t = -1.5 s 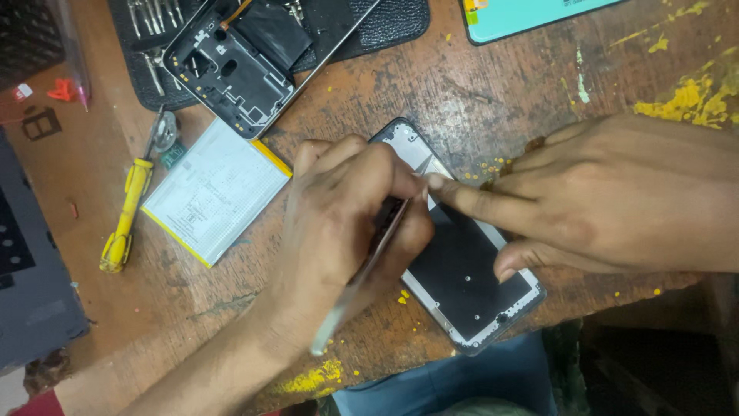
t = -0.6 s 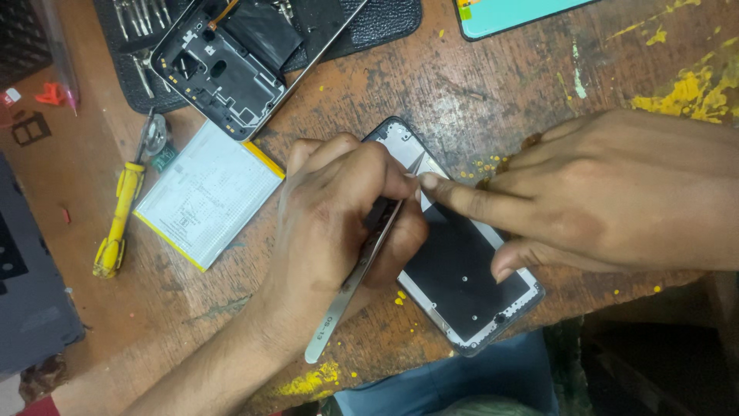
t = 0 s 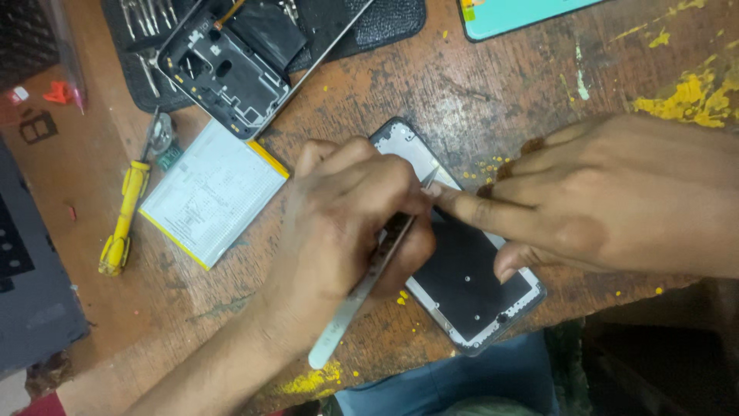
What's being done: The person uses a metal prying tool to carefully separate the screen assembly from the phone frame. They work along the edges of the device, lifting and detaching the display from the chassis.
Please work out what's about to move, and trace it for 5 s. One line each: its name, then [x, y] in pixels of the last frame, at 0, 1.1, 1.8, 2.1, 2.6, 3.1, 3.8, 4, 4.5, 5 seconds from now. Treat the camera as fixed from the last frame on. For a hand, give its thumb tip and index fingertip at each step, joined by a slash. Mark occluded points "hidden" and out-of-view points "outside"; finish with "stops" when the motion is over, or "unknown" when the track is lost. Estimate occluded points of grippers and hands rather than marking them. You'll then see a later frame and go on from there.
metal tweezers: [372, 273] [373, 273] [396, 262] [395, 264] [398, 265] [395, 284] [402, 283] [411, 294] [415, 299] [406, 285]
left hand: [429, 223]/[410, 218] [432, 231]/[410, 222] [430, 237]/[422, 214] [434, 234]/[427, 214] [438, 233]/[427, 218] [445, 250]/[431, 229] [445, 246]/[432, 237] [452, 257]/[434, 244] [458, 261]/[441, 252] [457, 258]/[441, 248]
right hand: [524, 277]/[440, 206] [528, 278]/[450, 189] [548, 250]/[422, 126] [540, 245]/[426, 122] [540, 244]/[427, 122] [537, 249]/[416, 127] [535, 245]/[416, 126] [536, 247]/[417, 127] [534, 249]/[415, 128] [531, 255]/[416, 129]

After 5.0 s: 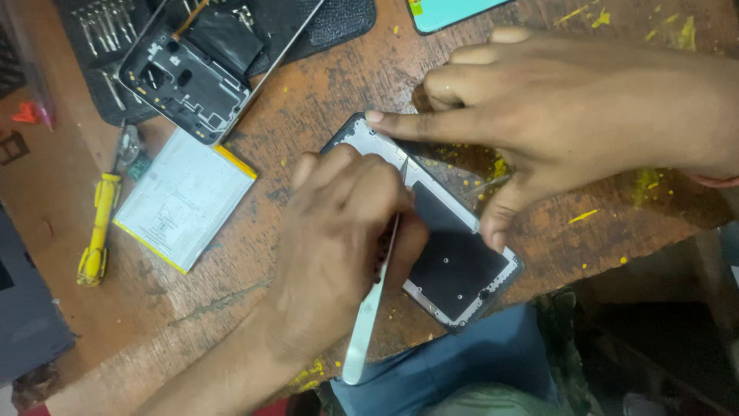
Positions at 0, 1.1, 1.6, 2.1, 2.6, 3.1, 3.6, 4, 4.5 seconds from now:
metal tweezers: [379, 275] [401, 298] [410, 301] [412, 306] [409, 296] [404, 285] [419, 315] [410, 300] [407, 297]
left hand: [428, 245]/[406, 235] [445, 264]/[423, 250] [451, 266]/[438, 251] [457, 275]/[435, 255] [448, 259]/[432, 239] [448, 246]/[431, 233] [457, 271]/[442, 256] [451, 270]/[433, 255] [450, 264]/[437, 249]
right hand: [506, 238]/[385, 128] [509, 237]/[382, 120] [507, 237]/[382, 116] [501, 240]/[379, 117] [517, 243]/[381, 122] [512, 242]/[378, 128] [511, 237]/[372, 126] [510, 236]/[373, 116] [509, 234]/[374, 118]

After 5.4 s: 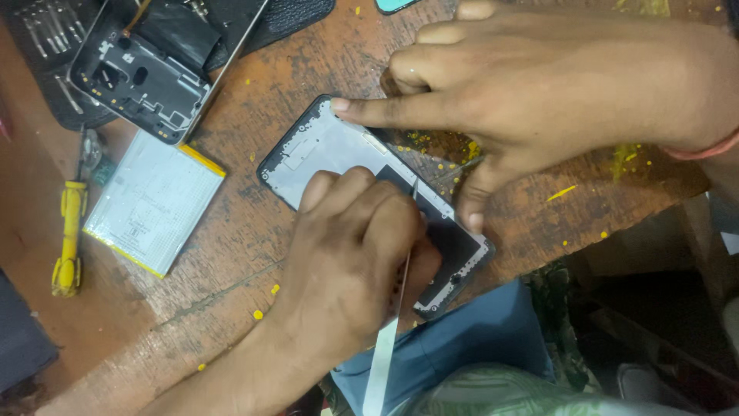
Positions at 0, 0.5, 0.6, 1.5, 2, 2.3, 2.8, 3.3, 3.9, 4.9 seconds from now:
metal tweezers: [394, 303] [411, 320] [408, 318] [413, 314] [415, 308] [423, 307] [418, 302] [422, 305] stops
left hand: [445, 265]/[422, 249] [444, 269]/[430, 255] [442, 269]/[430, 256] [445, 276]/[431, 255] [450, 267]/[432, 256] [454, 268]/[437, 255] [451, 257]/[442, 244] [453, 255]/[442, 250] [452, 261]/[443, 252] [458, 264]/[442, 256]
right hand: [486, 218]/[346, 110] [485, 214]/[343, 106] [483, 216]/[340, 104] [487, 196]/[338, 104] [437, 153]/[343, 106] [444, 178]/[342, 99] [443, 173]/[340, 94] [442, 176]/[339, 91] [446, 182]/[342, 88] [438, 177]/[338, 86]

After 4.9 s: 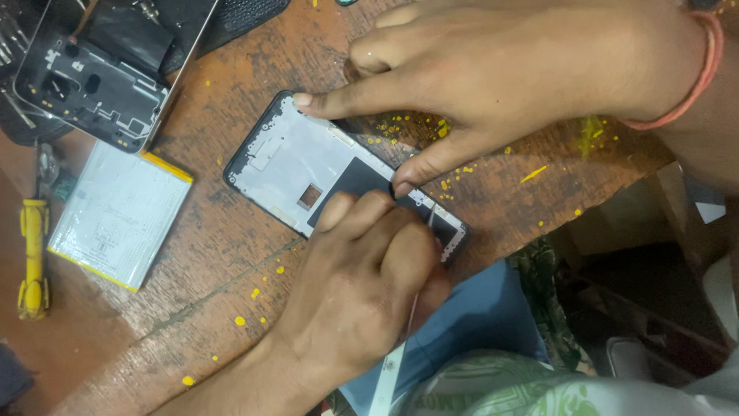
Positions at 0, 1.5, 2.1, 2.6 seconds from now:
left hand: [439, 272]/[420, 267] [443, 277]/[426, 262] [442, 287]/[427, 270] [444, 285]/[428, 272]

